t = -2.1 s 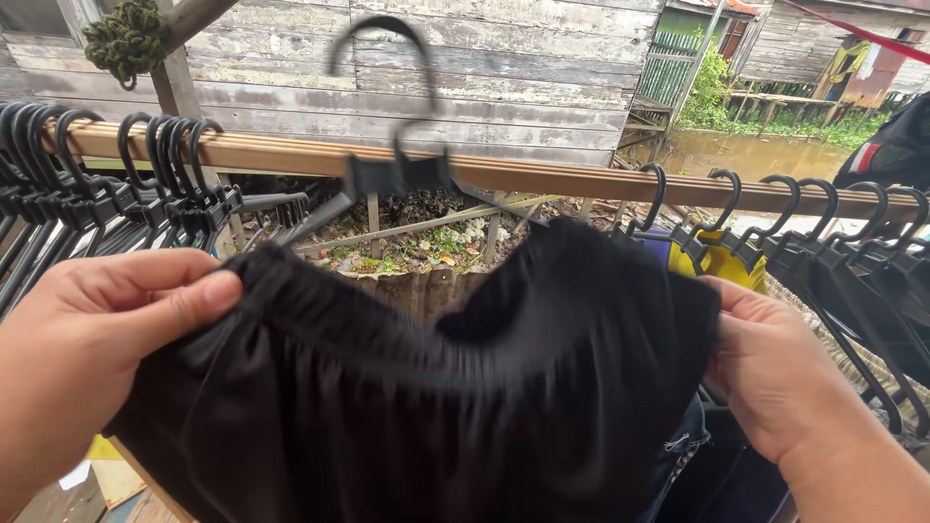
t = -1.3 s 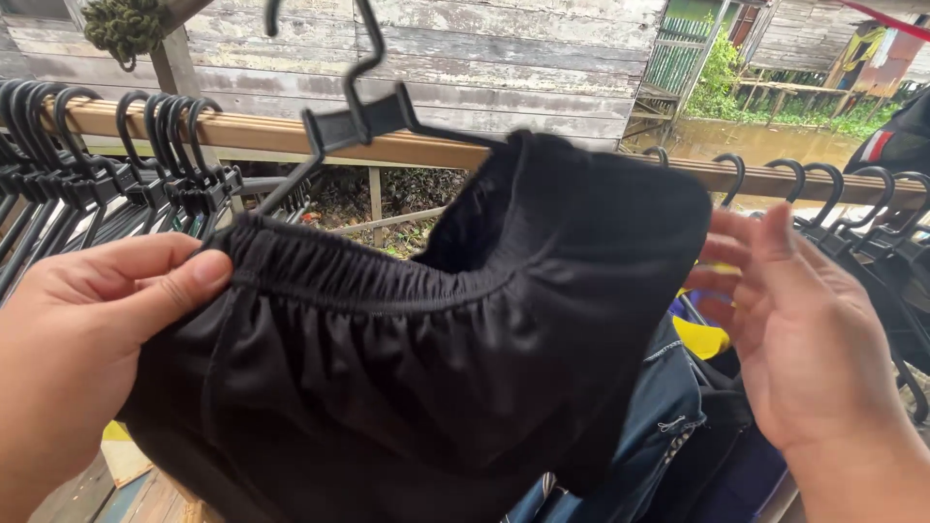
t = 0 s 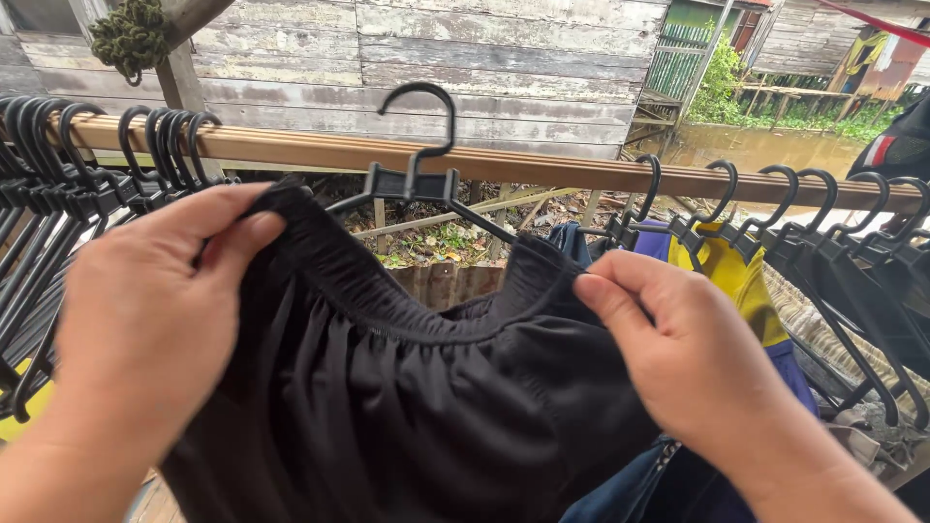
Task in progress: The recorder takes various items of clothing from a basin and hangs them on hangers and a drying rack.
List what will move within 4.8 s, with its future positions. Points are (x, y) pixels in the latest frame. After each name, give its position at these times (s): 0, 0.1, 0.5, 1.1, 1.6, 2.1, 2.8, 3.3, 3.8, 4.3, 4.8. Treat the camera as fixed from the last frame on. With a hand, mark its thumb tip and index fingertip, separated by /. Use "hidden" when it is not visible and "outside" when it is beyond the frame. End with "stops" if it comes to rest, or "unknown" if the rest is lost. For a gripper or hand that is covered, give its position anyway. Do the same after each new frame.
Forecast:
black shorts: (407, 392) (422, 402) (454, 377) (439, 382) (468, 342) (414, 331) (431, 396) (412, 371) (396, 393) (426, 411) (413, 393)
black plastic hanger: (413, 185) (402, 181) (426, 164) (428, 162) (464, 124) (526, 100) (429, 194) (409, 186) (411, 208) (441, 290) (381, 200)
left hand: (272, 223)/(261, 196) (304, 222)/(311, 190) (415, 285)/(417, 283) (272, 209)/(265, 196) (313, 221)/(306, 235) (143, 225)/(148, 218) (305, 269)/(298, 264) (281, 259)/(299, 268) (277, 278)/(293, 279) (314, 349)/(327, 348) (257, 271)/(286, 281)
right hand: (581, 286)/(598, 316) (558, 281)/(580, 312) (587, 278)/(598, 297) (606, 286)/(619, 301) (651, 266)/(658, 278) (701, 253)/(703, 266) (706, 278)/(690, 284) (668, 249)/(675, 237) (624, 289)/(628, 274) (650, 273)/(643, 261) (690, 264)/(683, 250)

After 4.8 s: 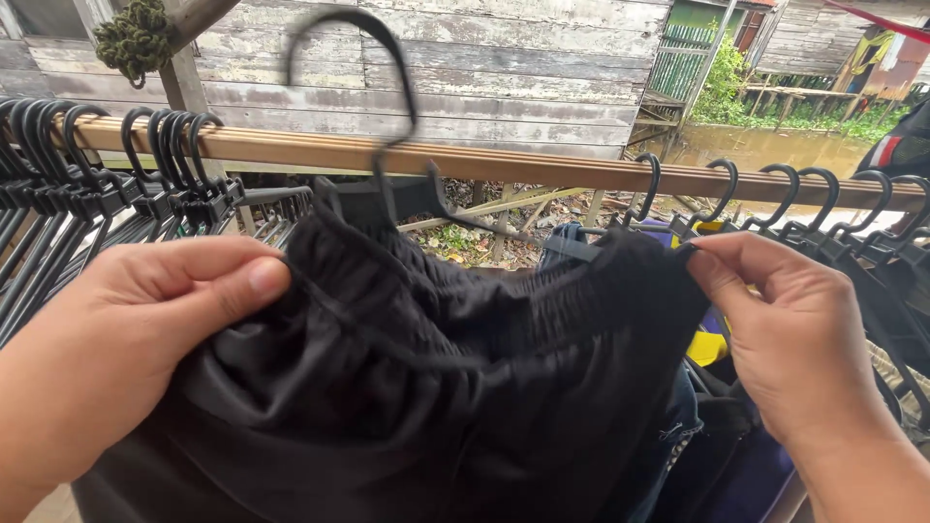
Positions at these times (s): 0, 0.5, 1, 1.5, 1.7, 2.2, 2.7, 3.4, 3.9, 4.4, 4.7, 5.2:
black shorts: (414, 392) (405, 399) (424, 345) (463, 368) (462, 374) (444, 394) (457, 381) (444, 402) (451, 408) (455, 411) (426, 404) (392, 356)
black plastic hanger: (382, 199) (416, 197) (538, 90) (493, 126) (477, 142) (490, 149) (487, 159) (477, 197) (499, 201) (443, 222) (410, 195) (338, 130)
left hand: (258, 271)/(287, 280) (266, 251)/(277, 272) (184, 220)/(194, 196) (274, 246)/(252, 207) (223, 227)/(233, 233) (262, 266)/(261, 287) (186, 247)/(218, 268) (163, 269)/(173, 267) (262, 321)/(263, 303) (348, 325)/(354, 305) (321, 290)/(330, 267) (248, 211)/(261, 195)
right hand: (692, 263)/(686, 249) (609, 284)/(618, 282) (708, 235)/(714, 226) (672, 246)/(682, 241) (672, 264)/(685, 249) (677, 257)/(683, 255) (687, 273)/(675, 269) (686, 297)/(662, 301) (691, 297)/(677, 293) (650, 294)/(645, 290) (673, 263)/(638, 255) (683, 305)/(687, 292)

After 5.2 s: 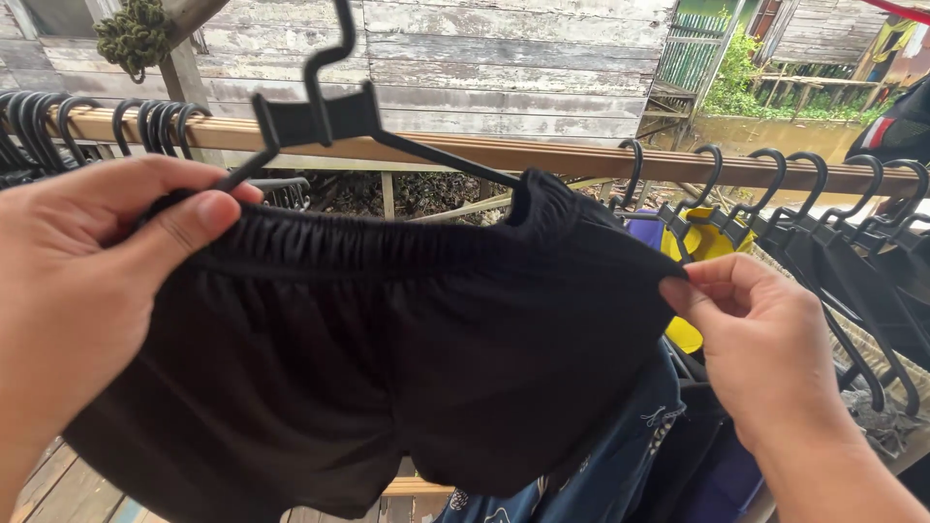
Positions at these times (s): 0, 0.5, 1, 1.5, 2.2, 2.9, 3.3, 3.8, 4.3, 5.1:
black shorts: (378, 341) (397, 385) (456, 380) (473, 377) (477, 370) (521, 357) (517, 379) (477, 363) (523, 371) (509, 377)
black plastic hanger: (318, 118) (404, 158) (489, 148) (497, 138) (520, 148) (568, 120) (512, 153) (444, 118) (498, 139) (486, 186)
left hand: (228, 198)/(243, 183) (302, 231)/(300, 206) (316, 177)/(291, 152) (284, 192)/(288, 201) (293, 223)/(319, 191) (331, 207)/(318, 200) (372, 196)/(386, 207) (309, 216)/(276, 213) (328, 235)/(289, 260) (472, 336)/(447, 331)
right hand: (672, 290)/(677, 277) (635, 273)/(626, 259) (662, 256)/(642, 266) (711, 241)/(695, 223) (674, 267)/(670, 264) (727, 244)/(727, 227) (689, 263)/(701, 232) (729, 276)/(685, 281) (741, 278)/(694, 274) (606, 316)/(579, 327)

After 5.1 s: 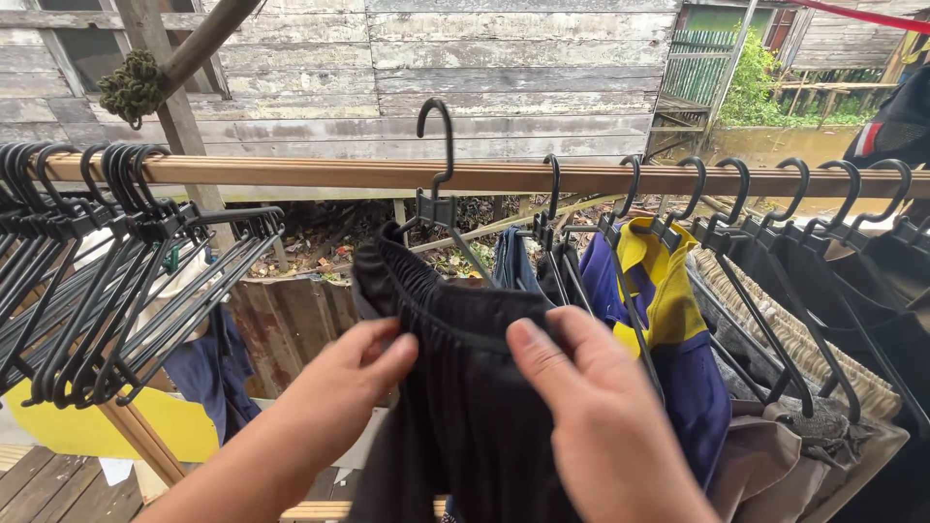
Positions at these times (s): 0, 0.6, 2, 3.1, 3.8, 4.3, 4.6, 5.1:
black shorts: (458, 392) (409, 392) (396, 339) (493, 383) (484, 290) stops
black plastic hanger: (434, 209) (400, 233) (388, 230) (508, 240) (514, 227) stops
left hand: (420, 352)/(407, 348) (401, 286)/(415, 257) (379, 295)/(353, 242) (534, 283)/(522, 286) (600, 325)/(582, 247) (603, 353)/(583, 284) (593, 379)/(576, 301) (610, 411)/(619, 311)
right hand: (520, 330)/(503, 342) (372, 456)/(428, 324) (533, 291)/(544, 251) (586, 306)/(589, 275) (655, 333)/(637, 306) (667, 348)/(635, 308) (623, 423)/(608, 396) (656, 440)/(639, 400)

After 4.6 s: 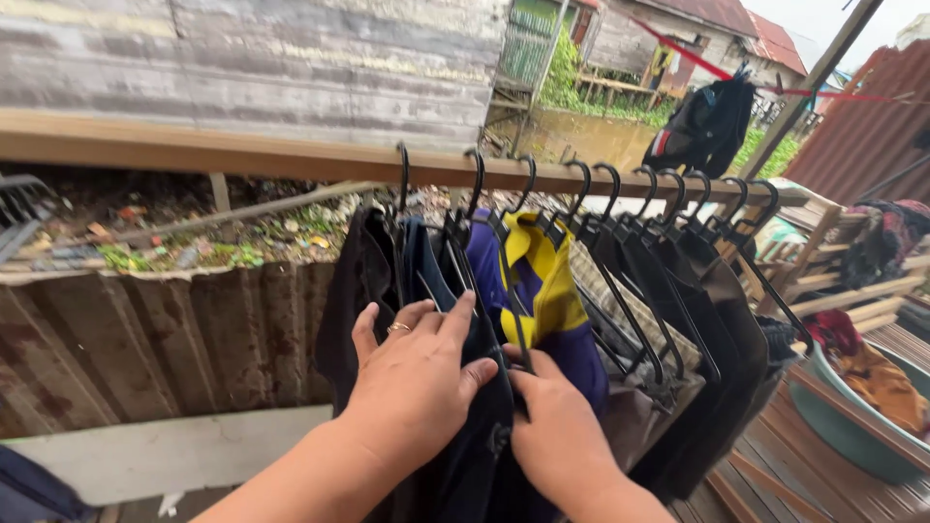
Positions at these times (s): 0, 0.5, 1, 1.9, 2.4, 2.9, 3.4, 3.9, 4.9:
left hand: (488, 368)/(466, 292) (503, 394)/(508, 300) (608, 384)/(593, 308) (677, 445)/(676, 381) (845, 440)/(826, 399) (861, 424)/(854, 386) (870, 399)/(864, 373) (912, 397)/(899, 375) (897, 371)/(887, 362)
right hand: (511, 401)/(495, 377) (536, 411)/(520, 377) (655, 406)/(637, 394) (718, 443)/(689, 437) (880, 439)/(848, 433) (889, 428)/(859, 423) (900, 400)/(877, 390) (921, 388)/(904, 388) (902, 362)/(893, 362)

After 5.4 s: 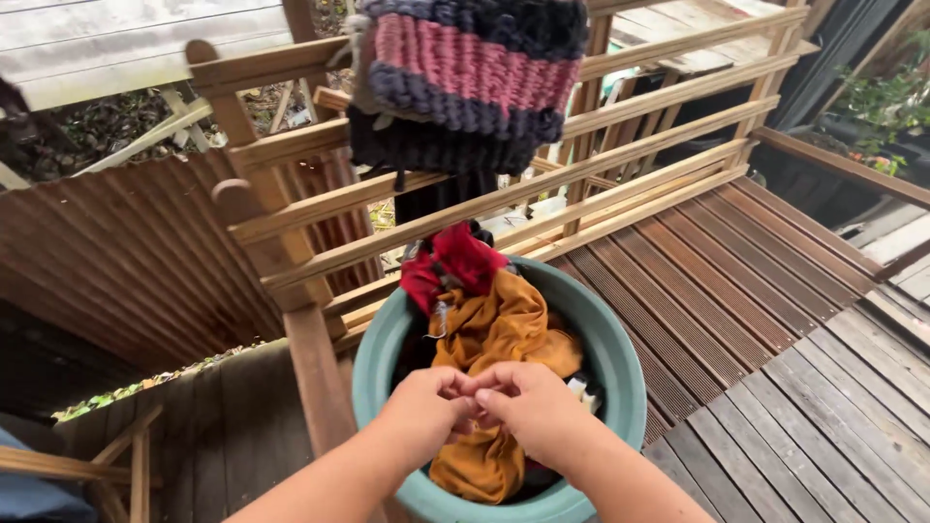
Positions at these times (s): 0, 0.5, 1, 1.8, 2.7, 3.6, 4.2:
mustard orange garment: (497, 341) (497, 341) (427, 355) (404, 395) stops
red, cream and black patterned cloth: (580, 392) (580, 392) (580, 392) (448, 271) (447, 374) (443, 337) hidden
brown ribbed garment: hidden hidden hidden (542, 308) (542, 308) (457, 250) (503, 261)
teal green garment: hidden hidden hidden (539, 335) (539, 335) (539, 335) (516, 333)
left hand: (477, 400)/(480, 402) (433, 391)/(443, 391) (395, 356)/(391, 349) (428, 303)/(424, 293) (428, 370)/(417, 361) (389, 275)/(397, 273) (477, 311)/(482, 318)
right hand: (478, 394)/(466, 396) (512, 364)/(505, 361) (456, 353)/(439, 365) (482, 285)/(473, 300) (473, 370)/(457, 378) (492, 393)/(487, 401) (519, 304)/(513, 316)

